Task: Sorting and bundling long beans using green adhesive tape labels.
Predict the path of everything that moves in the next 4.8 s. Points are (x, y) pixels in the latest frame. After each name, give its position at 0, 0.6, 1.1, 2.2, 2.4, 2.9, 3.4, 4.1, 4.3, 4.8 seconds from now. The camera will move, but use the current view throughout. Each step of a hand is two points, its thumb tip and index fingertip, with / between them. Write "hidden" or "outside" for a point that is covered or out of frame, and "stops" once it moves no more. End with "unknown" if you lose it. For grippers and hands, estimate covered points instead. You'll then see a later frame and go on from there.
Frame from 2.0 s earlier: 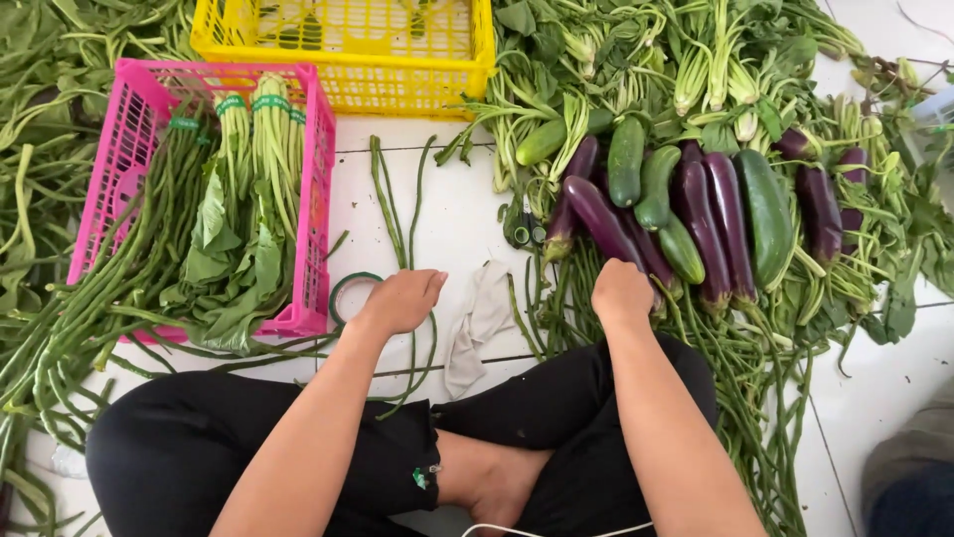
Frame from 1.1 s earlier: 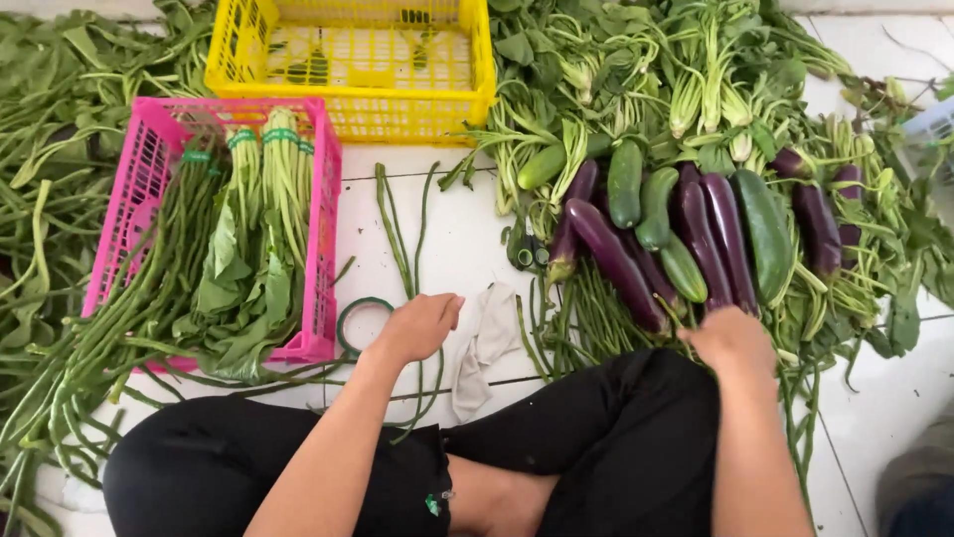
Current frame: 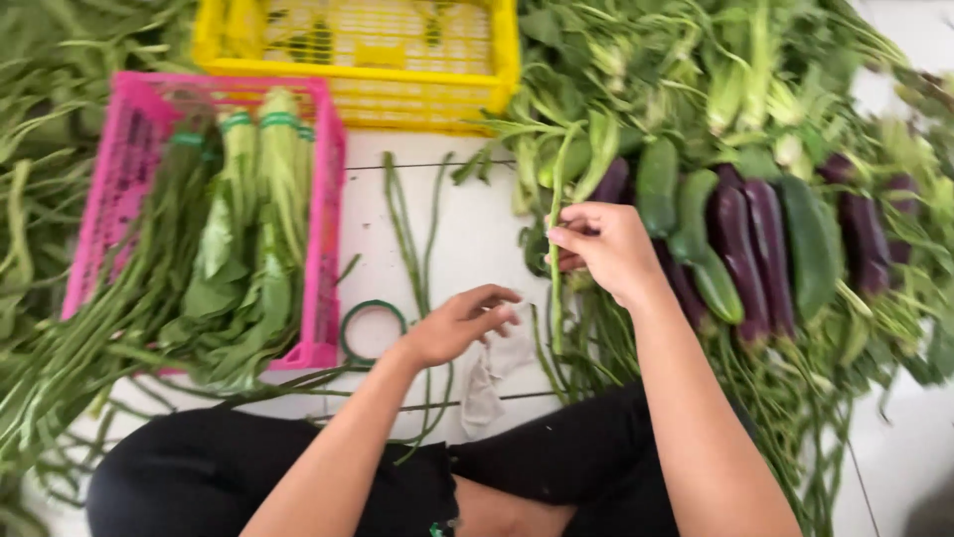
short green long bean: (556, 231) (431, 204) (408, 209) (418, 214) stops
wavy green long bean: hidden hidden hidden hidden (768, 384) (528, 307) (483, 287) (467, 299) (451, 299) (435, 290)
left hand: (502, 307)/(514, 299) (455, 273)/(438, 261) (452, 277)/(443, 275) (487, 320)/(484, 338) (490, 317)/(486, 334) (512, 347)/(538, 312) (481, 313)/(499, 334) (478, 338)/(483, 315) (466, 334)/(465, 331) (442, 326)/(438, 335)
right hand: (553, 236)/(563, 222) (428, 213)/(430, 190) (408, 207)/(400, 187) (750, 399)/(743, 399) (749, 359)/(757, 353) (523, 228)/(530, 230) (457, 212)/(460, 217) (440, 208)/(441, 196) (436, 210)/(439, 196) (431, 229)/(435, 194)

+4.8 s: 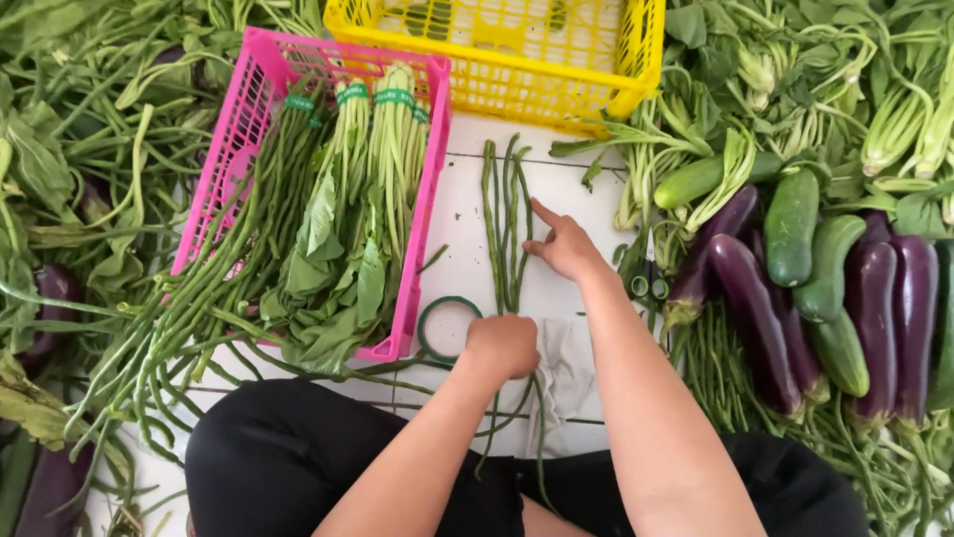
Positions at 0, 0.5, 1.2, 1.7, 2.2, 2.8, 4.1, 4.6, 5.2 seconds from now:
thin green long bean: hidden hidden hidden hidden hidden (737, 360) (537, 288) (539, 285) (528, 280)
left hand: (522, 349)/(515, 356) (514, 344)/(515, 353) (507, 345)/(515, 347) (531, 334)/(522, 334) (535, 333)/(529, 331) (604, 392)/(613, 362) (538, 334)/(523, 292) (535, 340)/(526, 290) (535, 338)/(533, 303)
right hand: (525, 245)/(533, 207) (538, 240)/(554, 206) (518, 232)/(528, 230) (650, 318)/(649, 294) (868, 469)/(866, 462) (779, 362)/(776, 346) (527, 204)/(530, 185) (522, 205)/(524, 181) (508, 198)/(523, 165)

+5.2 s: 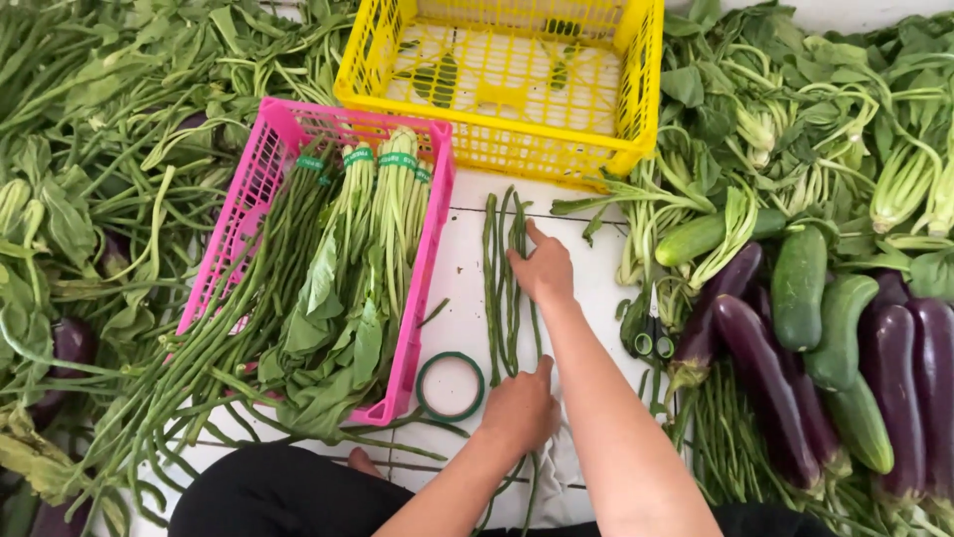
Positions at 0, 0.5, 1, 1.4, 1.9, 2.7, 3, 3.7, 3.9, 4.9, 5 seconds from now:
short green long bean: hidden hidden hidden hidden outside (613, 360) (576, 315) (538, 292) (532, 289) (524, 283) (524, 283)
left hand: (541, 403)/(539, 365) (556, 395)/(548, 350) (548, 390)/(547, 369) (549, 395)/(550, 378) (547, 394)/(550, 378) (603, 411)/(614, 419) (575, 388)/(579, 403) (549, 366)/(533, 335) (548, 368)/(532, 336) (553, 380)/(550, 353) (553, 381)/(555, 354)
right hand: (515, 255)/(530, 222) (557, 311)/(585, 263) outside outside outside (606, 386)/(608, 374) (570, 327)/(577, 312) (536, 262)/(548, 245) (525, 256)/(542, 241) (515, 259)/(533, 237) (513, 260)/(530, 238)

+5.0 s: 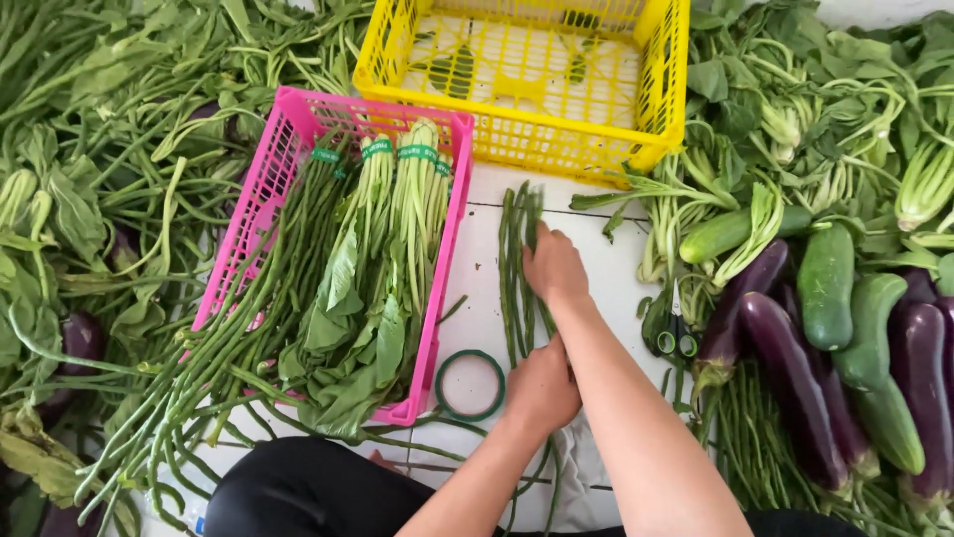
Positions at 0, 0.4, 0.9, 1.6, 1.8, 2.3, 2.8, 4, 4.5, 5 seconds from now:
short green long bean: hidden hidden hidden hidden hidden hidden hidden (805, 400) (560, 303) (537, 290)
left hand: (572, 374)/(572, 347) (579, 373)/(584, 358) (578, 372)/(585, 363) (577, 398)/(584, 390) (575, 400)/(581, 392) (566, 400)/(573, 389) (569, 393)/(577, 384) (610, 399)/(614, 389) (579, 357)/(576, 349) (568, 362)/(539, 330)
right hand: (527, 252)/(543, 231) (577, 264)/(581, 254) (931, 524)/(924, 518) outside outside outside outside (840, 392)/(824, 347) (551, 248)/(559, 244) (509, 257)/(524, 228)

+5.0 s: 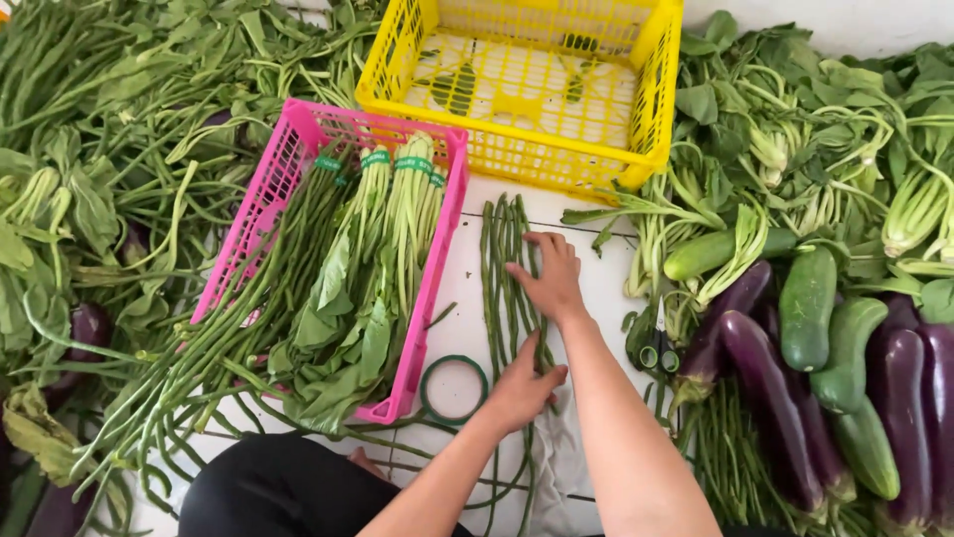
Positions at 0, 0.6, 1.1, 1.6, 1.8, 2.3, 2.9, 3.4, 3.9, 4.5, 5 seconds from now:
pale green long bean: hidden hidden hidden hidden hidden hidden hidden outside (902, 530) (608, 320) (565, 282)
left hand: (559, 369)/(534, 337) (560, 378)/(534, 341) (556, 385)/(558, 389) (558, 403)/(561, 397) (573, 406)/(576, 398) (576, 404)/(593, 390) (579, 423)/(591, 412) (571, 431)/(584, 420) (560, 439)/(574, 431) (547, 404)/(561, 393) (550, 390)/(563, 385)
right hand: (508, 266)/(523, 238) (516, 268)/(526, 241) (514, 265)/(522, 240) (519, 270)/(523, 239) (520, 266)/(523, 236) (658, 374)/(650, 346) outside outside outside (617, 335)/(611, 318) (570, 291)/(560, 272)

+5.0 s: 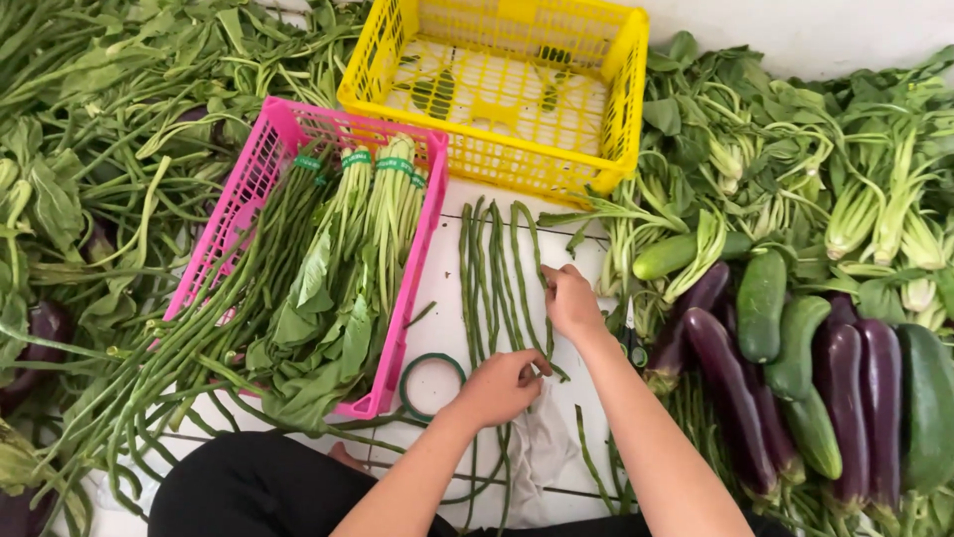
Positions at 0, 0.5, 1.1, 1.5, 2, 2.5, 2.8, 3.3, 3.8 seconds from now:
pale green long bean: (543, 283) (521, 284) (517, 281) (517, 282) (518, 279) (523, 285) stops
right hand: (550, 291)/(541, 273) (513, 291)/(526, 273) (495, 289)/(523, 261) (497, 290)/(524, 257) (506, 287)/(533, 257) (517, 289)/(544, 274) (622, 346)/(630, 352) outside outside

